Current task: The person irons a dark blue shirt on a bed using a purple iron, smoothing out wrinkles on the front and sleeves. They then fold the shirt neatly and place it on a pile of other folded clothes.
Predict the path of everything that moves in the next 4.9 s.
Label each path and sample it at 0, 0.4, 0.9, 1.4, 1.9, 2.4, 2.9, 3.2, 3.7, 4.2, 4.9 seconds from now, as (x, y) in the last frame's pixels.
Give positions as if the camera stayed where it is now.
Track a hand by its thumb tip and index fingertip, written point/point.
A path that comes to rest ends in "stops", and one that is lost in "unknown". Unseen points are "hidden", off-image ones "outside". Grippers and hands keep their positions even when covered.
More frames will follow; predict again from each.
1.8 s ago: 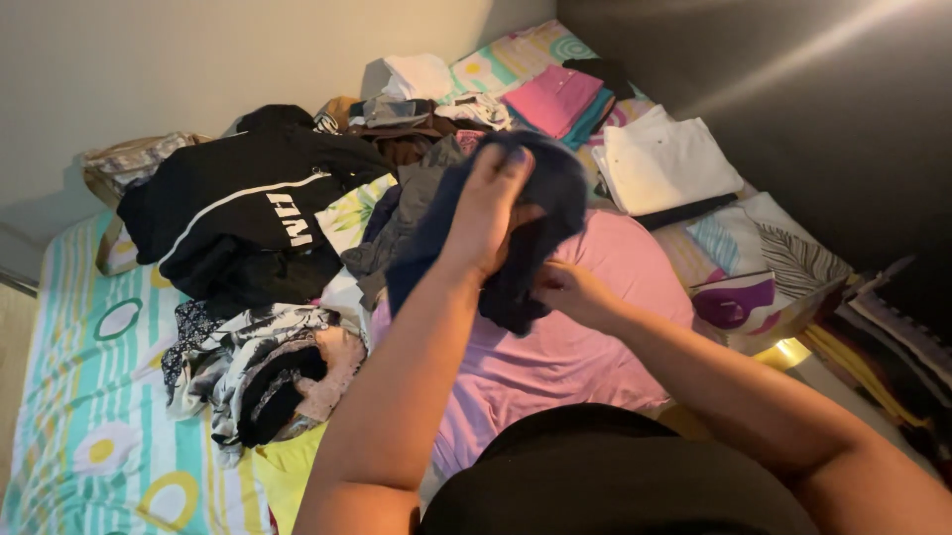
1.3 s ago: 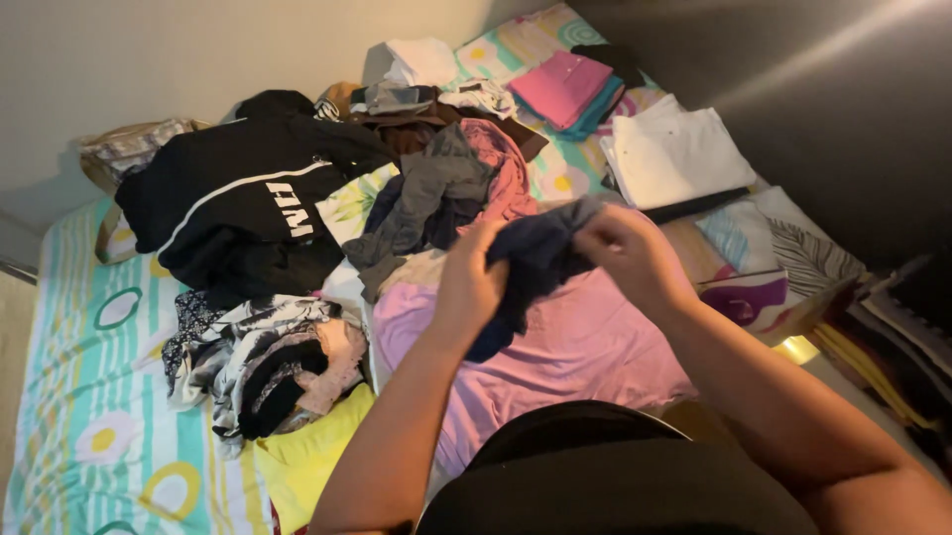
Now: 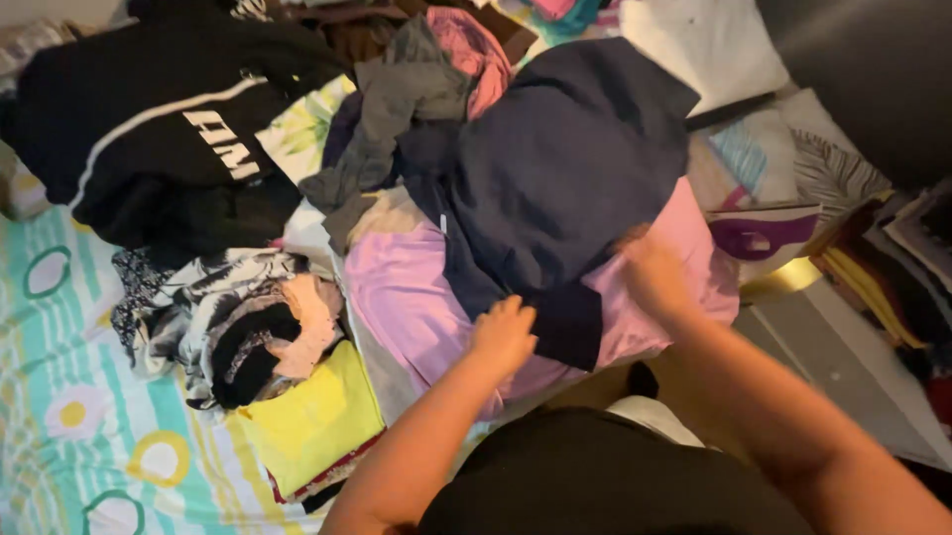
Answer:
dark blue shirt: (553, 186) (546, 197) (544, 196) (527, 206) (527, 206) (527, 193) (565, 167) (557, 171) (559, 170) (567, 169) (558, 174)
purple and white iron: (762, 233) (762, 233) (762, 233) (762, 233) (773, 242) (749, 295) (558, 326) (540, 326) (524, 319) (526, 303) (515, 319)
left hand: (534, 341)/(529, 318) (453, 285)/(431, 270) (497, 310)/(494, 296) (616, 339)/(613, 316) (761, 314)/(775, 266) (611, 288)/(605, 266) (484, 316)/(476, 290) (483, 307)/(467, 289) (455, 298)/(452, 274) (454, 302)/(454, 275) (463, 285)/(457, 284)
right hand: (627, 270)/(624, 251) (566, 274)/(581, 259) (541, 318)/(528, 301) (690, 290)/(699, 288) (750, 270)/(758, 261) (704, 321)/(695, 303) (550, 325)/(529, 297) (543, 327)/(524, 294) (536, 334)/(516, 296) (533, 304)/(527, 261) (536, 337)/(510, 303)

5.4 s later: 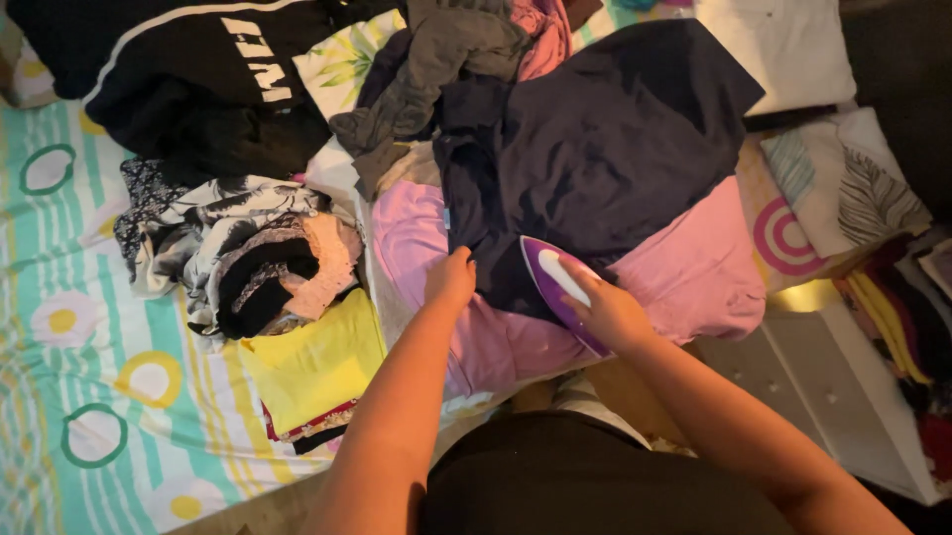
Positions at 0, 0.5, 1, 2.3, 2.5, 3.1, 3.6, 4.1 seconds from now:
purple and white iron: (567, 290) (539, 279) (540, 285) (537, 294) (541, 290) (635, 318) (585, 293) (585, 294)
left hand: (474, 262)/(466, 254) (468, 261)/(462, 255) (467, 261)/(463, 267) (466, 267)/(462, 263) (464, 266)/(461, 263) (488, 248)/(485, 238) (522, 310)/(506, 250) (522, 310)/(505, 250)
right hand: (566, 299)/(563, 258) (537, 300)/(519, 260) (543, 300)/(523, 260) (548, 322)/(523, 281) (551, 310)/(527, 273) (645, 325)/(627, 279) (585, 319)/(566, 280) (579, 325)/(560, 285)

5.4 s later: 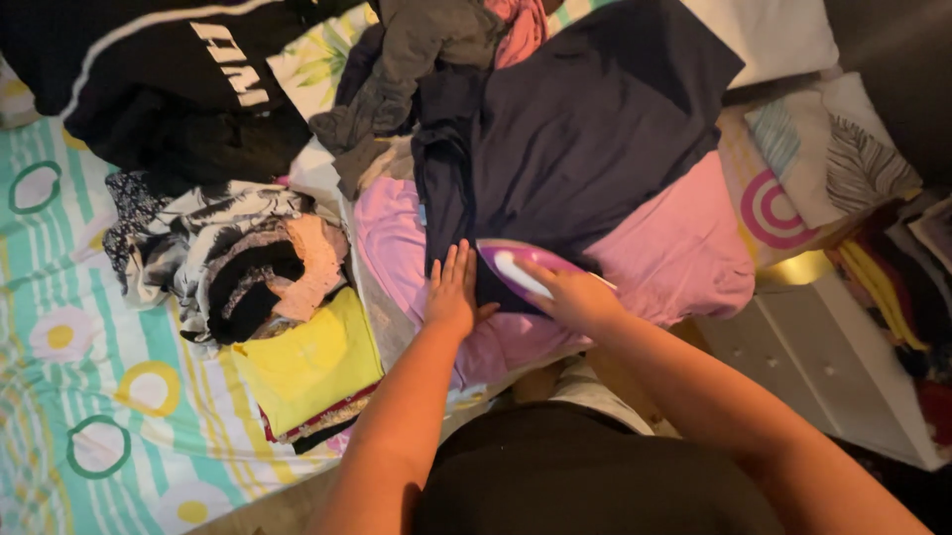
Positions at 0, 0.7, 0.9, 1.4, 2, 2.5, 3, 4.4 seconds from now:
purple and white iron: (533, 273) (533, 282) (534, 284) (536, 289) (554, 287) (531, 284) (532, 294) (588, 291)
left hand: (496, 311)/(469, 250) (494, 314)/(470, 250) (493, 314)/(471, 251) (494, 315)/(471, 252) (495, 316)/(472, 253) (495, 318)/(469, 255) (458, 262)/(452, 263) (529, 292)/(536, 252)
right hand: (531, 299)/(517, 257) (536, 304)/(521, 264) (536, 311)/(517, 268) (542, 319)/(520, 279) (558, 309)/(546, 263) (534, 307)/(516, 268) (547, 318)/(525, 281) (589, 315)/(583, 270)

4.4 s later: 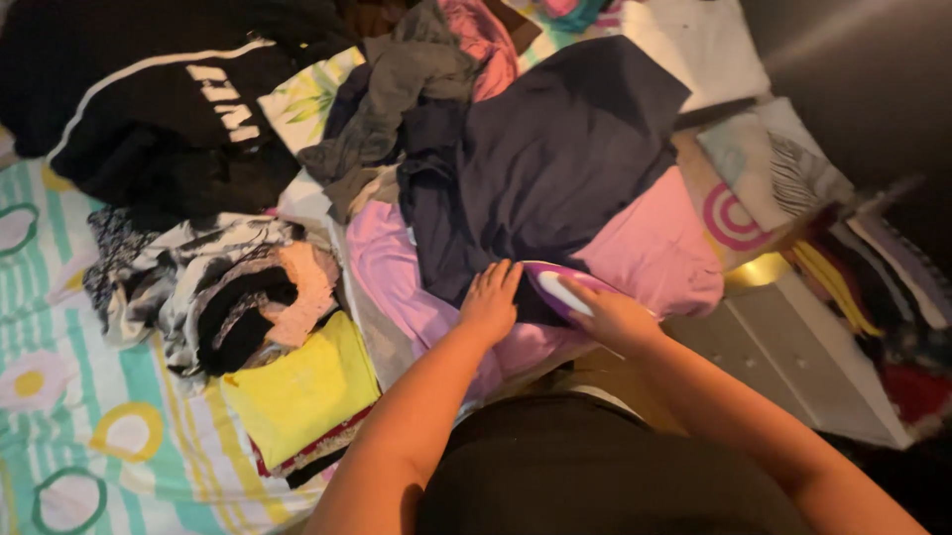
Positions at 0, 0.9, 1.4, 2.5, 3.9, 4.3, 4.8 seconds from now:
purple and white iron: (568, 294) (571, 341) (401, 318) (325, 318) (337, 307) (327, 314) (341, 302)
left hand: (512, 302)/(516, 263) (567, 344)/(555, 344) (428, 355)/(402, 329) (349, 346)/(326, 314) (340, 328)/(347, 328) (354, 343)/(334, 327) (392, 351)/(390, 341)
right hand: (572, 317)/(562, 275) (567, 371)/(569, 344) (417, 364)/(423, 324) (358, 337)/(346, 322) (356, 355)/(357, 321) (364, 356)/(363, 316) (387, 343)/(384, 298)

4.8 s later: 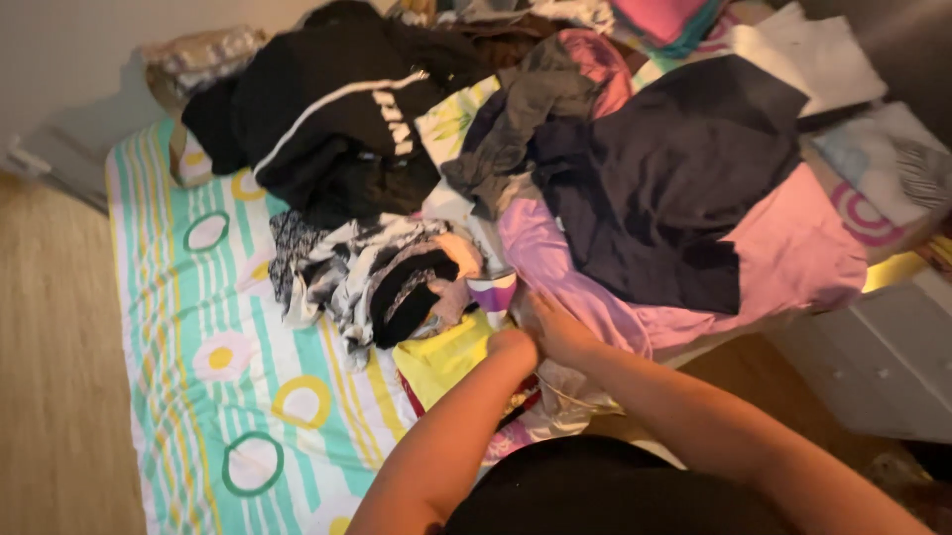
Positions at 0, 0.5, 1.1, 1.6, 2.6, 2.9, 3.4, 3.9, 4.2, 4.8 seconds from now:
dark blue shirt: (666, 178) (665, 184) (679, 173) (739, 256) (717, 307) (826, 301) outside (776, 327) (695, 308) (682, 297)
purple and white iron: (494, 296) (526, 304) stops
left hand: (531, 349)/(523, 342) (653, 292)/(653, 285) (735, 252)/(732, 251) (652, 198)/(650, 188) (694, 224)/(721, 214) (715, 237)/(725, 234) outside (603, 273)/(588, 268) (581, 246)/(567, 236) (571, 213)/(555, 198)
right hand: (536, 334)/(533, 292) (669, 281)/(671, 257) (734, 193)/(729, 202) (873, 218)/(800, 194) (790, 313)/(770, 291) outside outside (838, 170)/(853, 144) (677, 203)/(674, 184) (652, 183)/(648, 166)

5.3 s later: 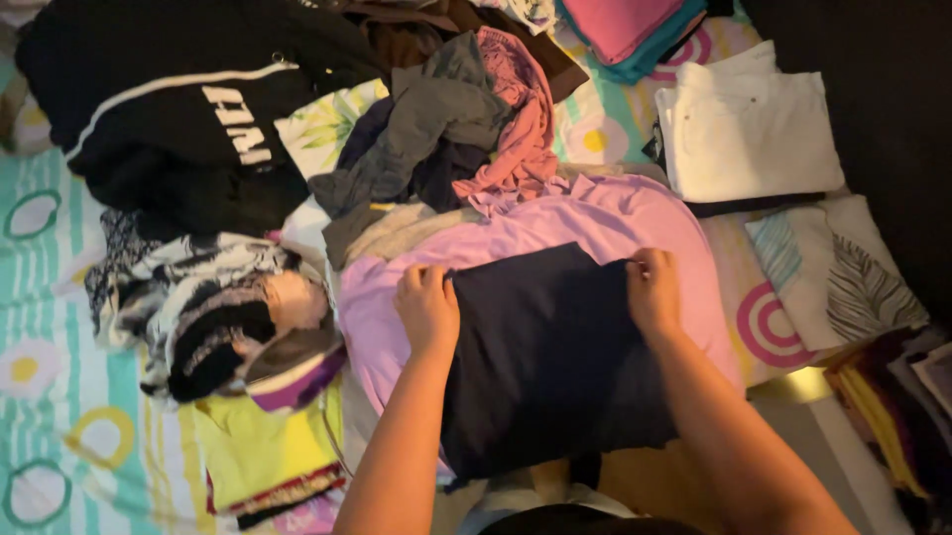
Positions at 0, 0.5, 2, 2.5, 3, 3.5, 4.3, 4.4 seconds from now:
dark blue shirt: (550, 357) (585, 384) (574, 363) (571, 365) (600, 377) (700, 502) (598, 354) (581, 342)
left hand: (451, 285)/(442, 270) (492, 325)/(486, 313) (488, 291)/(482, 287) (468, 331)/(458, 307) (453, 344)/(453, 332) (500, 468)/(511, 451) (479, 255)/(461, 234) (534, 292)/(524, 265)
right hand: (633, 261)/(639, 257) (663, 249)/(662, 236) (659, 306)/(667, 291) (631, 300)/(629, 256) (704, 290)/(706, 281) (858, 400)/(883, 365) (642, 231)/(655, 206) (597, 279)/(600, 248)

